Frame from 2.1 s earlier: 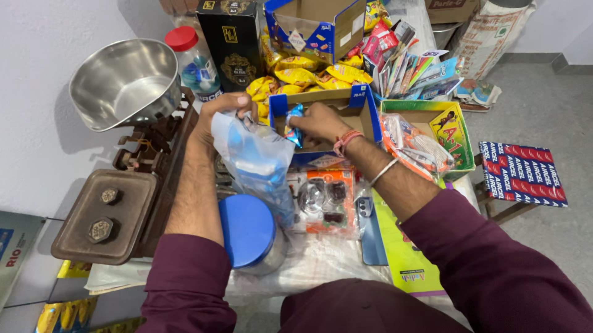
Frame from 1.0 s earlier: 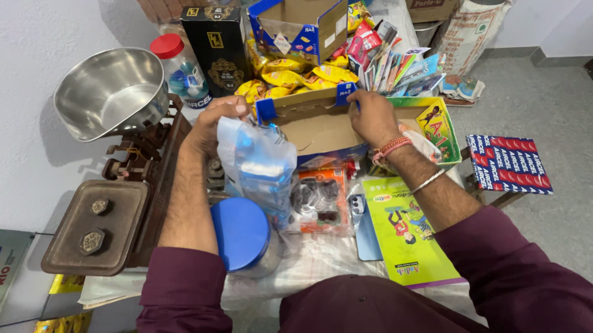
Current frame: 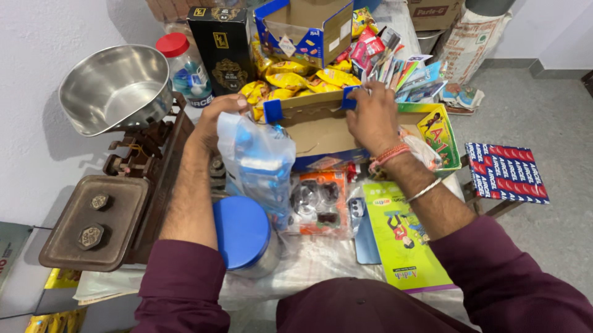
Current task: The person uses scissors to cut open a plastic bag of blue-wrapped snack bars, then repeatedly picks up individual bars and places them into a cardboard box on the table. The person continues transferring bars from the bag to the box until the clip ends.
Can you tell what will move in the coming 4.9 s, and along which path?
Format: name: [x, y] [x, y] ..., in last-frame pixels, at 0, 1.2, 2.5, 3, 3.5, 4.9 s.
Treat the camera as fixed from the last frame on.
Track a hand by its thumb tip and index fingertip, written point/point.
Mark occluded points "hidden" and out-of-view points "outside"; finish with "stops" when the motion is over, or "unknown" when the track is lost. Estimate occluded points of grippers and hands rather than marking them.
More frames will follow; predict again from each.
blue-wrapped snack bar: hidden [267, 131] [306, 116] [301, 126] [300, 140] [301, 127]
left hand: [239, 102]/[241, 112] [246, 104]/[250, 117] [264, 110]/[258, 122] [265, 111]/[262, 117] stops
right hand: [352, 113]/[353, 96] [261, 149]/[247, 125] [300, 129]/[322, 118] [299, 137]/[313, 124] [303, 143]/[306, 132] [303, 115]/[304, 101]

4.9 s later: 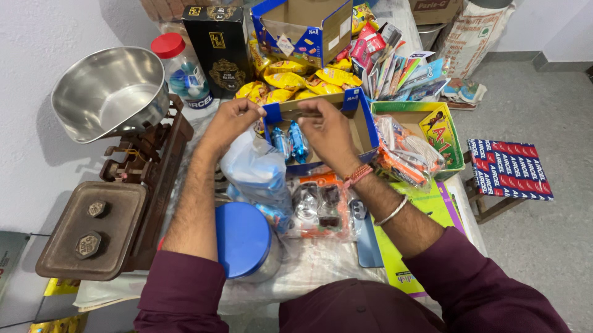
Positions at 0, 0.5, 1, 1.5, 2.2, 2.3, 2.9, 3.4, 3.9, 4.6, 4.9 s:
blue-wrapped snack bar: hidden hidden hidden hidden hidden hidden hidden [262, 153] [297, 100] [306, 117] [309, 125]
right hand: [300, 119]/[301, 105] [253, 162]/[245, 146] [253, 177]/[248, 160] [268, 183]/[261, 169] [263, 189]/[265, 172] [262, 188]/[266, 171] [262, 186]/[274, 171] [259, 167]/[267, 171] [307, 95]/[294, 103] [302, 115]/[318, 104] [307, 123]/[321, 113]

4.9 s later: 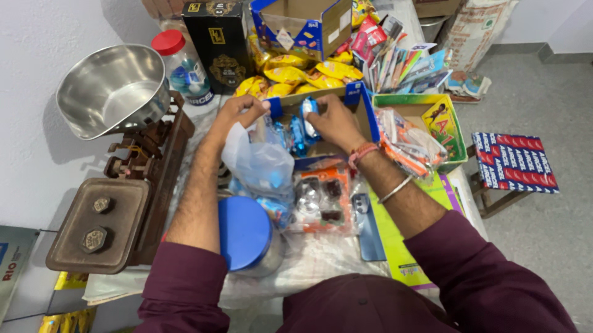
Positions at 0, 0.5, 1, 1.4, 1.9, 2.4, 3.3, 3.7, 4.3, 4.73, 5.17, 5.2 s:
blue-wrapped snack bar: [310, 118] [314, 132] stops
right hand: [309, 117]/[322, 106] [314, 126]/[324, 117] [322, 128]/[325, 114] [313, 113]/[316, 101] [262, 152]/[252, 136] [260, 170]/[256, 148] [266, 155]/[262, 131] [270, 155]/[267, 137] [264, 157]/[267, 143] [265, 147]/[269, 142] [283, 124]/[290, 124] [285, 123]/[292, 124]

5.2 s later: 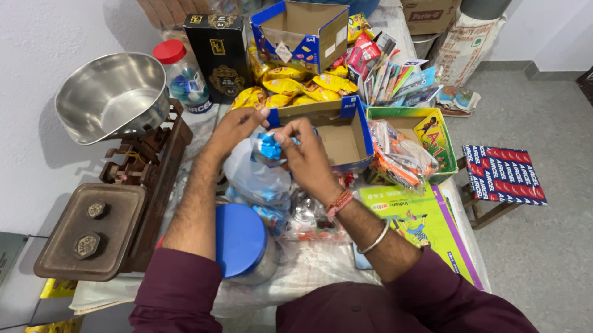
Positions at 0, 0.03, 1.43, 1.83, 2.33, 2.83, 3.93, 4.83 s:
blue-wrapped snack bar: [270, 147] [271, 145] [289, 127] [329, 114] [328, 135] [327, 145] [327, 141] [328, 138]
left hand: [264, 113]/[263, 127] [264, 112]/[263, 127] [274, 136]/[271, 121] [276, 131]/[271, 126] [277, 127]/[270, 124] stops
right hand: [279, 136]/[286, 136] [281, 135]/[288, 136] [283, 144]/[294, 117] [326, 123]/[333, 103] [331, 141]/[327, 128] [330, 157]/[334, 136] [327, 151]/[332, 134] [331, 148]/[334, 147]

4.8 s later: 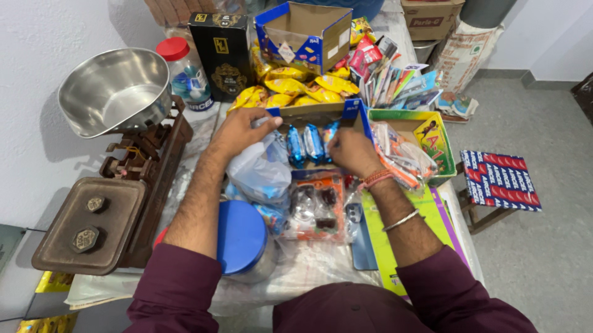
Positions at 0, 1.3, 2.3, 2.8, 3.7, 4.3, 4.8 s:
right hand: [332, 147]/[335, 146] [332, 145]/[338, 132] [310, 152]/[314, 153] [294, 159]/[300, 162] [281, 141]/[283, 137] [270, 183]/[262, 165] [269, 186]/[259, 166]

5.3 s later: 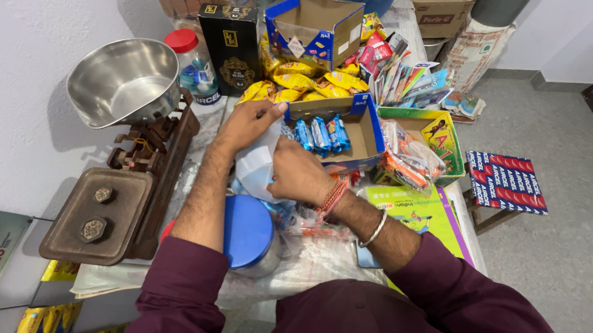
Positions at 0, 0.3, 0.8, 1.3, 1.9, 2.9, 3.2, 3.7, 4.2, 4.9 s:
translucent plastic bag of snack bars: [258, 168] [257, 169] [260, 169] [270, 168] stops
blue-wrapped snack bar: hidden hidden [278, 162] [307, 117] [344, 113] [352, 125] [352, 127] stops
right hand: [271, 183]/[265, 162] [274, 188]/[271, 171] [270, 169]/[280, 154] [315, 121]/[308, 127] [341, 116]/[361, 104] [347, 134]/[356, 120] [345, 134]/[355, 123] [362, 132]/[360, 132] [372, 123]/[362, 116] [338, 148]/[352, 153]

